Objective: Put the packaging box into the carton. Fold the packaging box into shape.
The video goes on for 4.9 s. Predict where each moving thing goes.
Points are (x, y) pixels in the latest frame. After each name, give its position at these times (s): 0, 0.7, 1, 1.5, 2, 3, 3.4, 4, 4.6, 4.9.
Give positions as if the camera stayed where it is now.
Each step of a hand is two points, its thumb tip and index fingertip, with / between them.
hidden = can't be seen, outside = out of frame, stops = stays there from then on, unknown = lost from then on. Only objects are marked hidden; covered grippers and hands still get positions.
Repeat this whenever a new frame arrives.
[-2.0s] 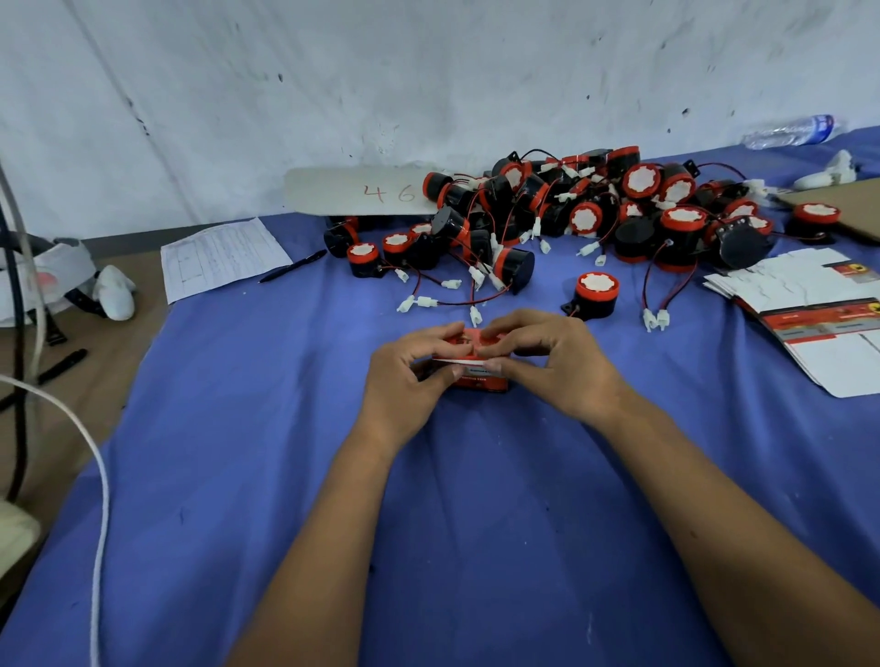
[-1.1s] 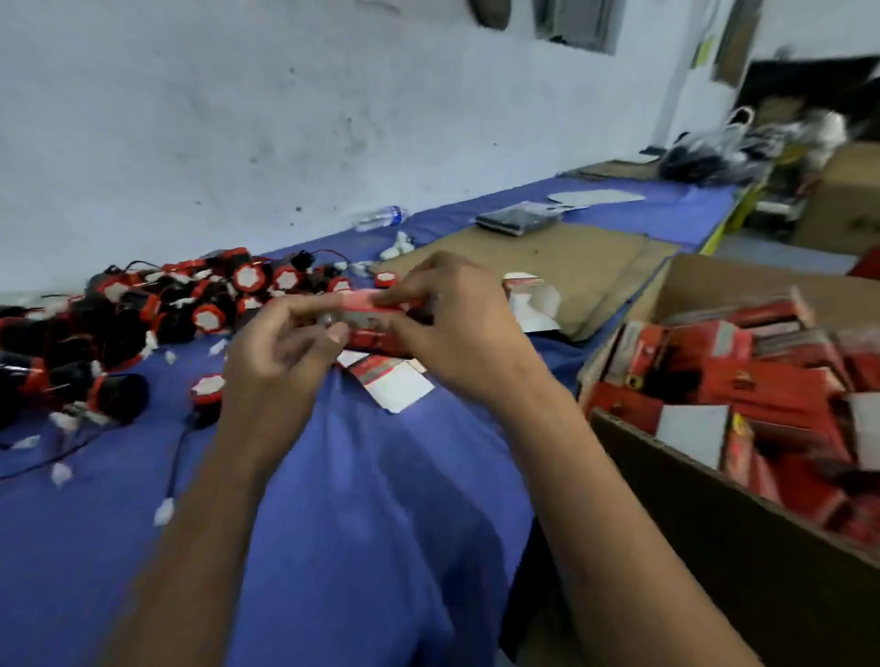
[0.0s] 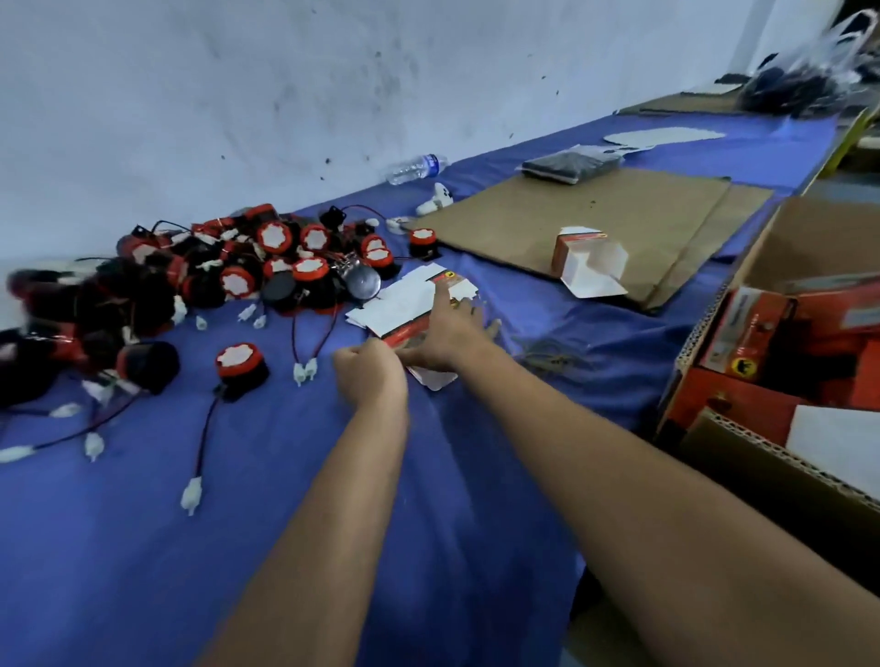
red packaging box: (415, 323) (224, 363) outside outside (26, 484) (6, 491) (27, 484) (73, 460) (47, 477) (38, 480)
left hand: (368, 356)/(374, 354) (175, 359)/(191, 349) outside outside outside outside outside (11, 508)/outside outside/(24, 516) outside
right hand: (379, 357)/(446, 283) (206, 403)/(239, 320) outside (4, 481)/(19, 425) (24, 478)/(27, 436) outside (66, 463)/outside (74, 445)/(56, 430) (41, 448)/outside (53, 412)/outside

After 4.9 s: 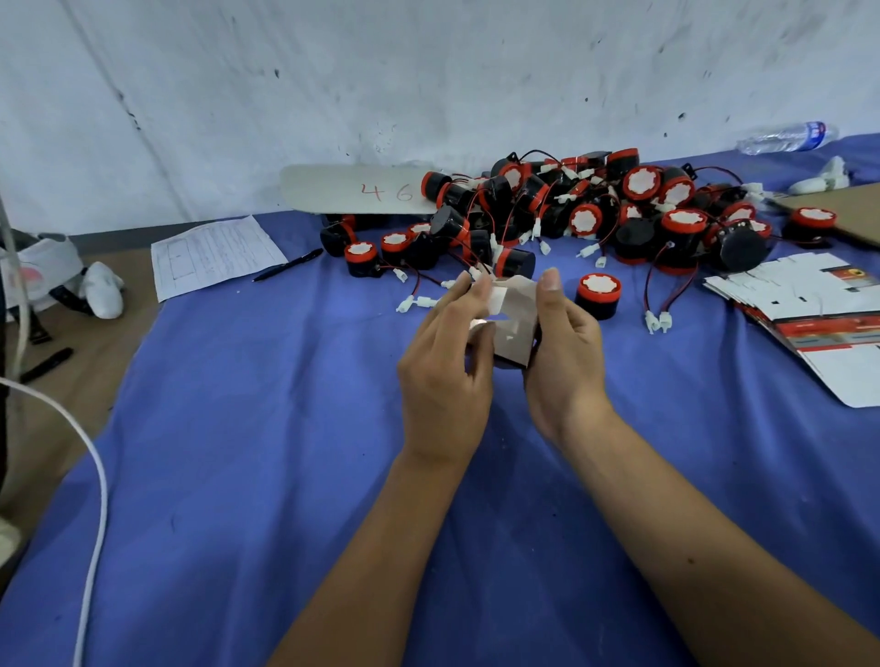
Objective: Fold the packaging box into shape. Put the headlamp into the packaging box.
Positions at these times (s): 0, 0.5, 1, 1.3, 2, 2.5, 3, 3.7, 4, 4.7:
red packaging box: (505, 322) (483, 325) (464, 310) (480, 312) (486, 324) (478, 326) (472, 325) (467, 344) (465, 347) (465, 363)
red and black headlamp with wire: (597, 296) (597, 296) (597, 296) (597, 296) (597, 296) (597, 296) (597, 296) (600, 293) (560, 315) (467, 301)
left hand: (474, 321)/(474, 283) (449, 309)/(455, 292) (464, 317)/(469, 322) (474, 326)/(474, 312) (500, 354)/(468, 283) (500, 355)/(457, 279) (492, 356)/(445, 281) (439, 340)/(437, 315) (423, 343)/(431, 311) (430, 337)/(447, 329)
right hand: (544, 273)/(499, 288) (507, 289)/(469, 284) (510, 283)/(465, 285) (507, 294)/(488, 313) (486, 311)/(495, 291) (485, 322)/(488, 301) (491, 325)/(500, 294) (547, 320)/(589, 273) (532, 336)/(573, 340) (467, 318)/(460, 270)

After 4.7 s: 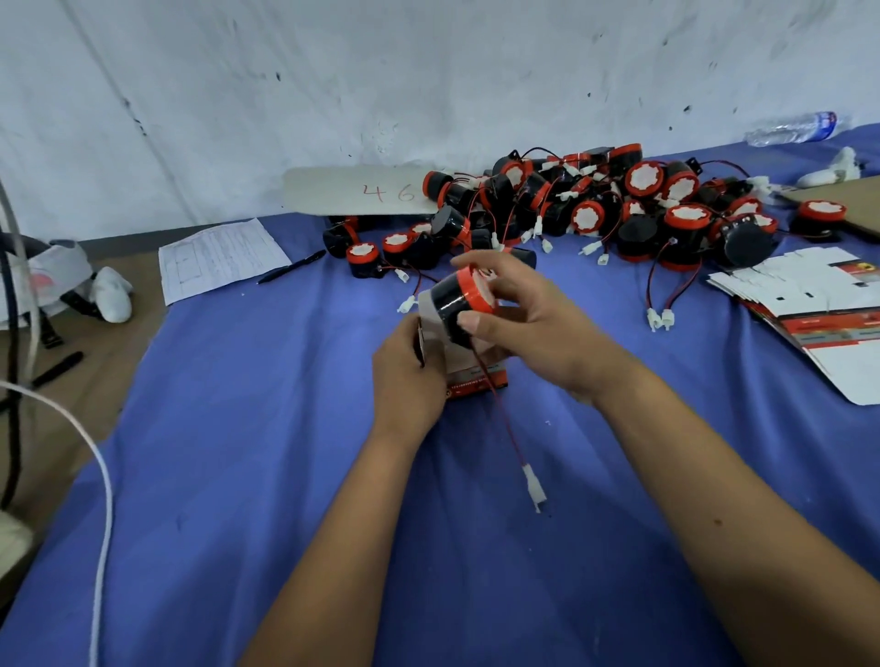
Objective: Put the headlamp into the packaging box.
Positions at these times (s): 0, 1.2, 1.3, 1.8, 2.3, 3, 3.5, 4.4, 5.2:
red packaging box: (465, 363) (459, 349) (460, 347) (465, 351) (464, 361) (477, 361) (474, 364) (483, 357) (485, 335)
red and black headlamp with wire: (463, 303) (468, 352) (467, 351) (469, 349) hidden hidden hidden hidden hidden
left hand: (429, 338)/(446, 330) (446, 360)/(464, 323) (444, 355)/(460, 314) (438, 335)/(445, 325) (458, 372)/(469, 338) (477, 364)/(477, 336) (478, 359)/(475, 338) (483, 347)/(471, 332) (477, 353)/(468, 332)
right hand: (464, 319)/(456, 272) (461, 347)/(454, 344) (465, 340)/(451, 345) (508, 319)/(506, 328) (468, 317)/(468, 322) (472, 335)/(486, 336) (485, 315)/(487, 322) (509, 318)/(498, 319) (490, 332)/(477, 335)

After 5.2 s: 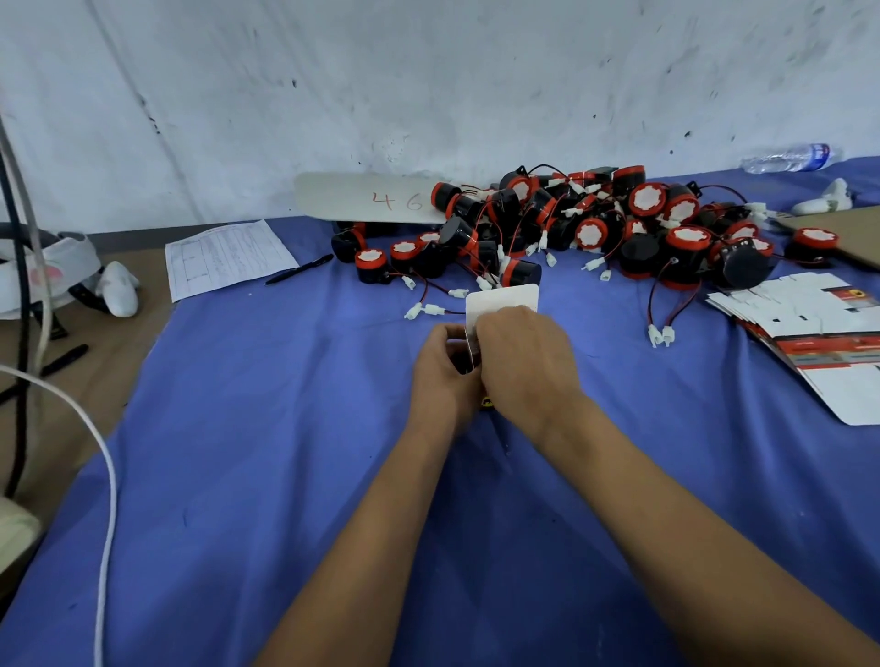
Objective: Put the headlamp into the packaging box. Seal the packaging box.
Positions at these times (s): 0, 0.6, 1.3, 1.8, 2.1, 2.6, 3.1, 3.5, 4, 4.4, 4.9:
red packaging box: (492, 344) (505, 374) (495, 348) (496, 346) (517, 362) (505, 378) (499, 388) (499, 385) (496, 383) (492, 375) (493, 375)
left hand: (484, 361)/(476, 340) (489, 358)/(479, 344) (503, 392)/(492, 345) (502, 393)/(495, 344) (472, 336)/(493, 356) (490, 357)/(489, 341) (475, 371)/(489, 363) (498, 406)/(488, 366) (492, 419)/(484, 336) (501, 387)/(482, 340) (479, 382)/(479, 367)
right hand: (498, 341)/(485, 344) (484, 337)/(486, 345) (489, 360)/(490, 379) (489, 372)/(489, 394) (554, 302)/(548, 313) (522, 360)/(508, 332) (503, 385)/(501, 371) (501, 392)/(501, 369) (497, 376)/(483, 347) (504, 375)/(477, 343) (513, 372)/(506, 360)

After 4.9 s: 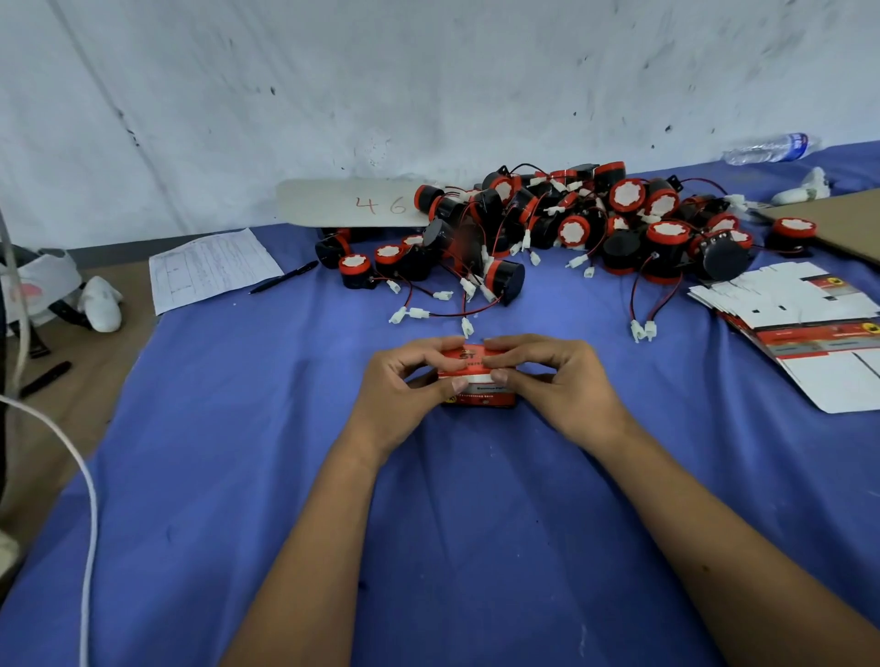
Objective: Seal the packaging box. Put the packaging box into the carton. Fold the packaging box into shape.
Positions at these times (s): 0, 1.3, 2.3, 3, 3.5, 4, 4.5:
red packaging box: (804, 337) (804, 337) (796, 326) (633, 294) (452, 321) (469, 333) (484, 338)

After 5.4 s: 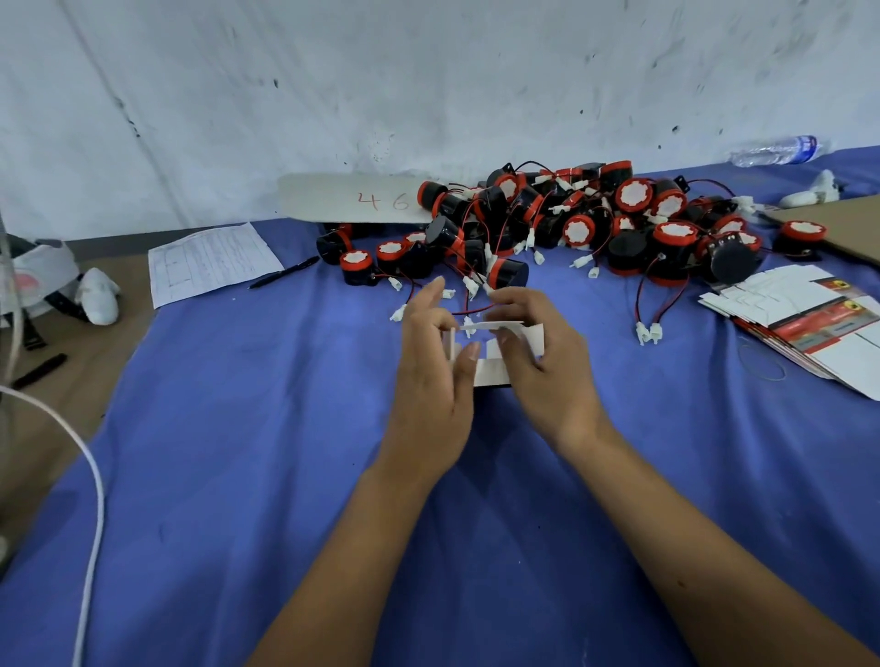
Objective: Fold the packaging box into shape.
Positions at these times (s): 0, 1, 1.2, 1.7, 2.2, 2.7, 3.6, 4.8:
red packaging box: (492, 353) (493, 343) (489, 336) (502, 340) (466, 317) (461, 325) (484, 326) (488, 343)
left hand: (467, 338)/(459, 312) (506, 353)/(491, 310) (513, 355)/(483, 310) (470, 346)/(488, 307) (475, 330)/(468, 295) (455, 343)/(460, 296) (496, 364)/(489, 311) (496, 370)/(469, 297)
right hand: (507, 332)/(491, 303) (521, 302)/(507, 276) (512, 323)/(489, 282) (479, 318)/(480, 269) (490, 333)/(479, 278) (477, 356)/(489, 279) (488, 341)/(492, 288) (481, 342)/(479, 317)

